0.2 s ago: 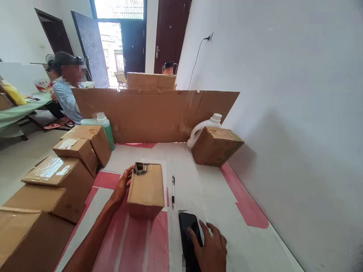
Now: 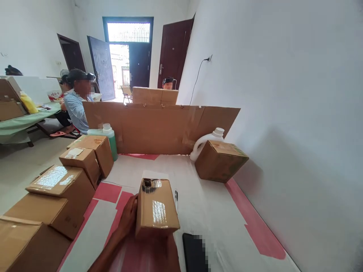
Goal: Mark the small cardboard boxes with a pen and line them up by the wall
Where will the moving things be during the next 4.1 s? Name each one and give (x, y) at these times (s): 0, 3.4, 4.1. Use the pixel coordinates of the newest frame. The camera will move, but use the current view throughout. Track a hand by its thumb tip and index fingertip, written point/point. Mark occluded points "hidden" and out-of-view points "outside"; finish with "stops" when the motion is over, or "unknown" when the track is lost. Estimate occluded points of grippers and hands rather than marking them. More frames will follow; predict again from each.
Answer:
small cardboard box with black-marked corner: (157, 209) (228, 178) (228, 178)
taped cardboard box with scribbled corner: (24, 248) (20, 266) (151, 206)
left hand: (137, 196)/(141, 193) outside (135, 241)/(125, 214)

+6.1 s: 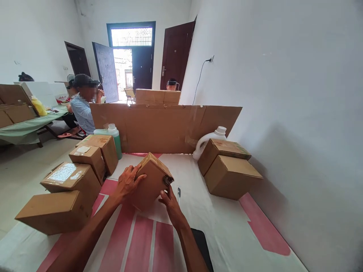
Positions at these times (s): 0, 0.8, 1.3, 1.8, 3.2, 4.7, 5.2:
taped cardboard box with scribbled corner: (150, 182) (147, 210) (150, 209) (151, 212) (149, 213) (149, 211) (144, 213)
black and white pen: (179, 194) (179, 194) (179, 194) (179, 194) (187, 190) (176, 194) (176, 194)
black smartphone: (202, 248) (202, 248) (202, 248) (202, 248) (202, 248) (193, 263) (170, 220)
left hand: (144, 174)/(142, 166) (150, 184)/(144, 173) (155, 190)/(143, 179) (155, 191)/(147, 179) (153, 187)/(147, 179) stops
right hand: (160, 191)/(162, 179) (155, 212)/(167, 192) (163, 199)/(166, 188) (172, 205)/(171, 194) (169, 188)/(168, 190) (186, 256)/(190, 251) (186, 210)/(162, 208)

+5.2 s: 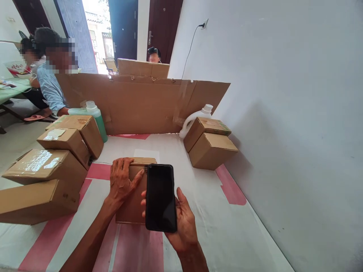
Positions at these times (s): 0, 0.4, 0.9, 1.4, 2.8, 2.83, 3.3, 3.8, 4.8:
taped cardboard box with scribbled corner: (134, 193) (131, 193) (129, 194) (129, 195) (137, 190) (137, 193) (143, 188) (174, 172) hidden
black smartphone: (161, 197) (152, 193) (151, 194) (151, 194) (185, 213) stops
left hand: (141, 169)/(135, 162) (138, 170)/(134, 163) (129, 173)/(135, 163) (133, 171)/(135, 163) (128, 171)/(130, 168) (127, 175)/(129, 172) (112, 203)/(121, 187) (170, 201)/(160, 177) (225, 187)/(206, 157)
right hand: (175, 186)/(152, 187) (162, 185)/(146, 183) (162, 184)/(143, 185) (163, 185)/(142, 183) (145, 224)/(152, 191) (146, 226)/(152, 194) (174, 181)/(157, 175) (201, 186)/(196, 172) unknown

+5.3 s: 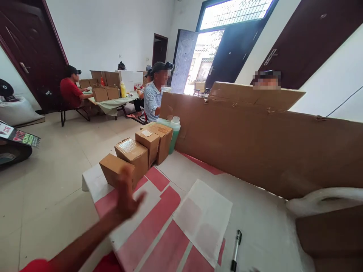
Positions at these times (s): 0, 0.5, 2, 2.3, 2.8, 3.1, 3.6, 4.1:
flat cardboard box with black ring and printed text: (115, 171) (159, 199) (188, 213) (186, 235) (195, 233) (202, 241) (200, 243) (199, 234)
black and white pen: (236, 250) (236, 250) (236, 250) (236, 250) (238, 248) outside (257, 254) (253, 241)
left hand: (143, 189)/(123, 167) (139, 227)/(136, 203) (179, 203)/(181, 193) (181, 223)/(182, 203) (191, 222)/(185, 199) (197, 227)/(190, 201) (197, 231)/(191, 202) (194, 224)/(186, 198)

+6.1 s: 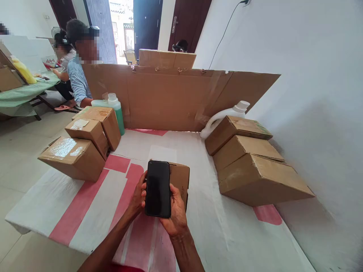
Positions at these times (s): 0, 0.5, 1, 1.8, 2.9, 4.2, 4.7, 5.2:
flat cardboard box with black ring and printed text: (179, 184) hidden hidden (158, 183) (204, 225) (289, 207) hidden hidden
small cardboard box with shiny tape and torn corner: (73, 158) (73, 158) (73, 158) (73, 158) (73, 158) (73, 158) (73, 158) (93, 161)
black smartphone: (158, 189) (162, 188) (172, 188) (200, 200) stops
right hand: (167, 182)/(152, 179) (169, 181)/(155, 177) (186, 183)/(164, 180) (201, 195)/(204, 197) unknown

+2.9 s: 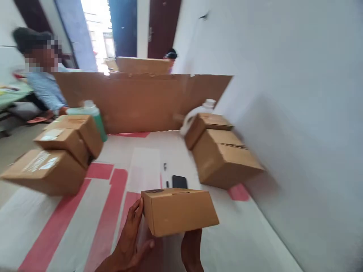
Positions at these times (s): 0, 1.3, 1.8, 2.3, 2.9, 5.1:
flat cardboard box with black ring and printed text: (179, 212) (253, 186) hidden hidden (253, 185) (253, 185)
small cardboard box with shiny tape and torn corner: (45, 172) (45, 172) (45, 172) (77, 171) (132, 170) (138, 168)
left hand: (151, 236)/(143, 203) (227, 200)/(214, 172) (139, 189)/(115, 169) (52, 195)/(64, 180) (129, 203)/(124, 182) (118, 158)/(122, 157)

